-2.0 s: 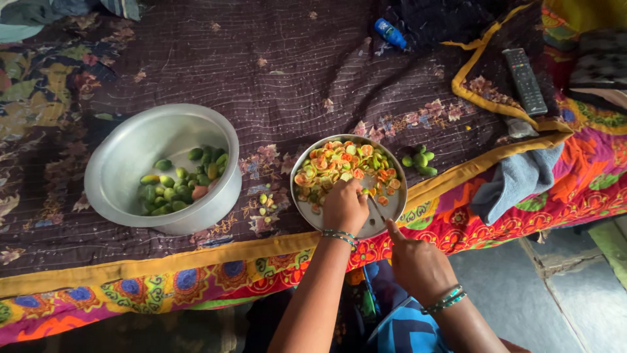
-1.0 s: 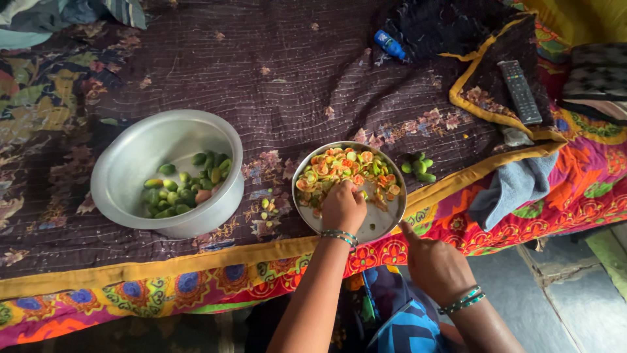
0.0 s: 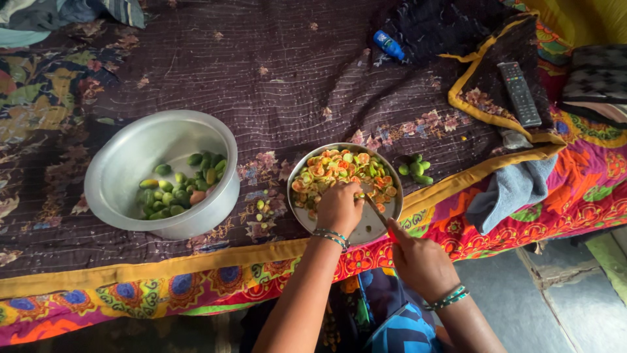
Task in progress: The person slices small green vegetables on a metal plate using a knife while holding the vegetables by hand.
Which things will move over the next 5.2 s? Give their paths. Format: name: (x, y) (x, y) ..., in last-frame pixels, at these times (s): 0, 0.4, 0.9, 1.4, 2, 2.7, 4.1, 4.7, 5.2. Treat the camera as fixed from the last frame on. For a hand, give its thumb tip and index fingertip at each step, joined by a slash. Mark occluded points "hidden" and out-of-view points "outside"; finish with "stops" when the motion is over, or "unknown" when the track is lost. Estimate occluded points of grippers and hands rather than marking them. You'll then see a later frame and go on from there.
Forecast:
red-handled knife: (383, 219) (385, 221) (391, 221) (395, 221) (393, 219) (377, 214) (388, 219) (379, 222) (397, 222)
left hand: (362, 199)/(359, 192) (359, 198)/(357, 193) (358, 192)/(354, 188) (353, 187)/(352, 189) (358, 198)/(357, 191) (359, 200)/(355, 194) (359, 194)/(350, 191) stops
right hand: (395, 243)/(389, 217) (396, 244)/(391, 220) (407, 253)/(398, 222) (406, 245)/(401, 218) (402, 243)/(398, 214) (381, 238)/(376, 208) (399, 249)/(395, 217) (393, 246)/(386, 222) (416, 240)/(407, 221)

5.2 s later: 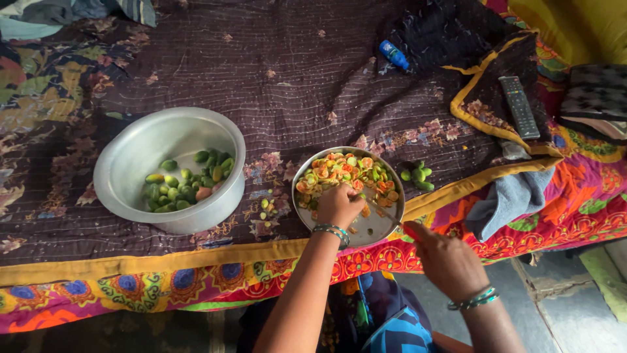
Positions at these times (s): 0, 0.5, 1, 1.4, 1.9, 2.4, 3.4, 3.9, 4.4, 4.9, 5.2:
red-handled knife: (400, 225) (401, 220) (411, 216) (418, 213) (387, 220) (384, 219) (380, 222) (380, 220) (381, 222) (403, 219) (398, 217)
right hand: (418, 243)/(409, 224) (420, 231)/(405, 217) (431, 224)/(415, 213) (437, 229)/(428, 215) (398, 240)/(393, 218) (390, 246)/(385, 215) (388, 247)/(384, 219) (390, 251)/(383, 219) (395, 253)/(386, 223) (417, 246)/(411, 218) (410, 242)/(406, 214)

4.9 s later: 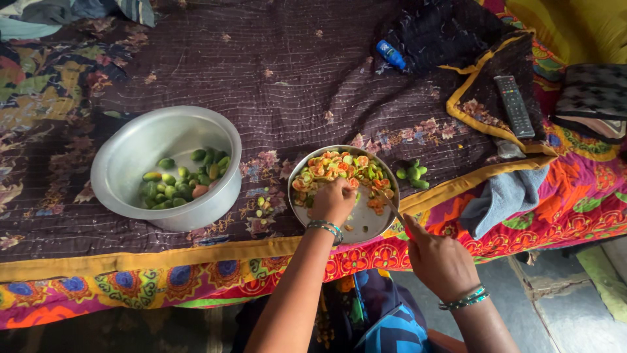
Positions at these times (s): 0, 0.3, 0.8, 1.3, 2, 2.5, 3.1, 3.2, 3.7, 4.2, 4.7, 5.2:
red-handled knife: (399, 216) (394, 214) (391, 215) (389, 209) (389, 209) (387, 212) (383, 212) (383, 213) (381, 209) (383, 214) stops
left hand: (354, 190)/(350, 189) (357, 196)/(351, 191) (355, 198)/(351, 191) (356, 195)/(352, 188) (360, 193)/(354, 183) (357, 197)/(355, 187) (364, 197)/(358, 188) stops
right hand: (412, 242)/(406, 215) (406, 238)/(402, 210) (397, 233)/(399, 216) (398, 231)/(400, 211) (401, 233)/(402, 209) (397, 234)/(400, 211) (393, 234)/(390, 211) (393, 234)/(389, 211) (392, 237)/(386, 207) (397, 245)/(387, 213) (403, 252)/(388, 216) (404, 251)/(390, 216)

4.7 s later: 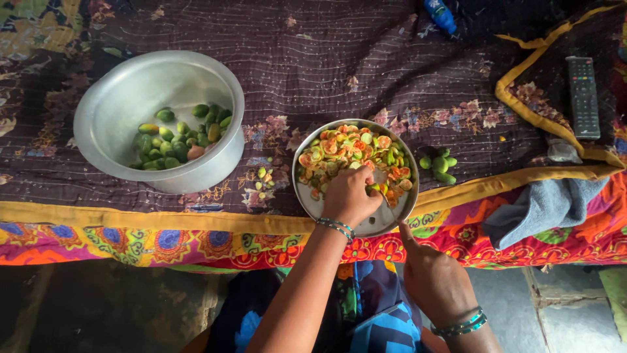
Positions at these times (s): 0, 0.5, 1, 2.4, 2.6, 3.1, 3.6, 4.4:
right hand: (411, 261)/(401, 217) (413, 260)/(403, 218) (413, 259)/(405, 219) (415, 249)/(407, 215) (417, 243)/(412, 211) (413, 254)/(404, 217) (413, 253)/(404, 216) (409, 242)/(413, 216)

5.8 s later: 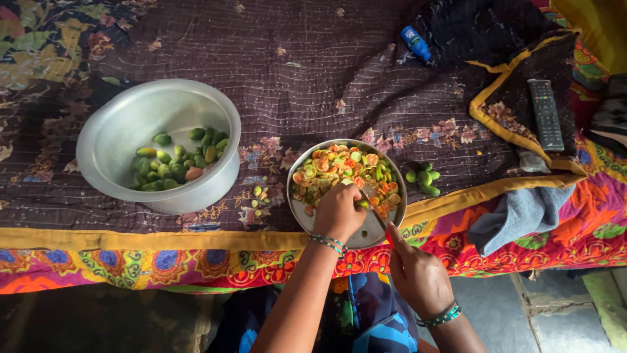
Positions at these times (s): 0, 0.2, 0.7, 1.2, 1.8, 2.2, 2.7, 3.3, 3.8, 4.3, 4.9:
right hand: (392, 253)/(391, 223) (389, 254)/(388, 224) (381, 257)/(381, 218) (382, 262)/(381, 225) (390, 271)/(385, 231) (388, 266)/(386, 229) (399, 258)/(393, 227) (391, 254)/(386, 223) (390, 255)/(384, 227) (393, 264)/(388, 228) (400, 261)/(390, 228)

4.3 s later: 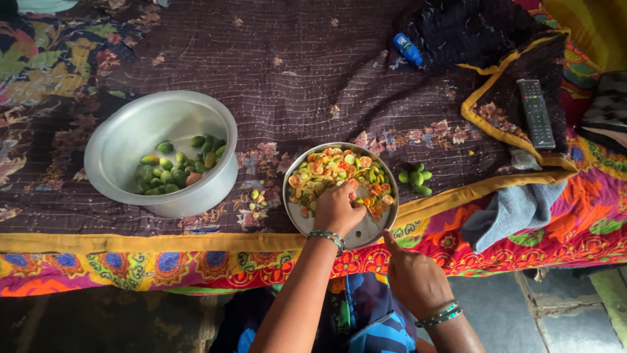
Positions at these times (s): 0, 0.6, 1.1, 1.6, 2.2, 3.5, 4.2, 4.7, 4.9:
red-handled knife: (382, 230) (380, 227) (395, 216) (400, 213) (384, 230) (386, 218) (376, 210) stops
small green ivy gourd: (416, 178) (416, 178) (416, 178) (416, 178) hidden (348, 197) stops
left hand: (361, 204)/(353, 195) (355, 197)/(346, 195) (320, 191)/(318, 190) (262, 189)/(260, 178) (424, 173)/(425, 178) (349, 200)/(346, 193) stops
right hand: (392, 262)/(387, 227) (399, 259)/(389, 227) (403, 248)/(404, 219) (407, 244)/(409, 216) (387, 255)/(386, 224) (395, 240)/(396, 216) (382, 227)/(383, 205) (384, 239)/(382, 216) (381, 238)/(378, 215)

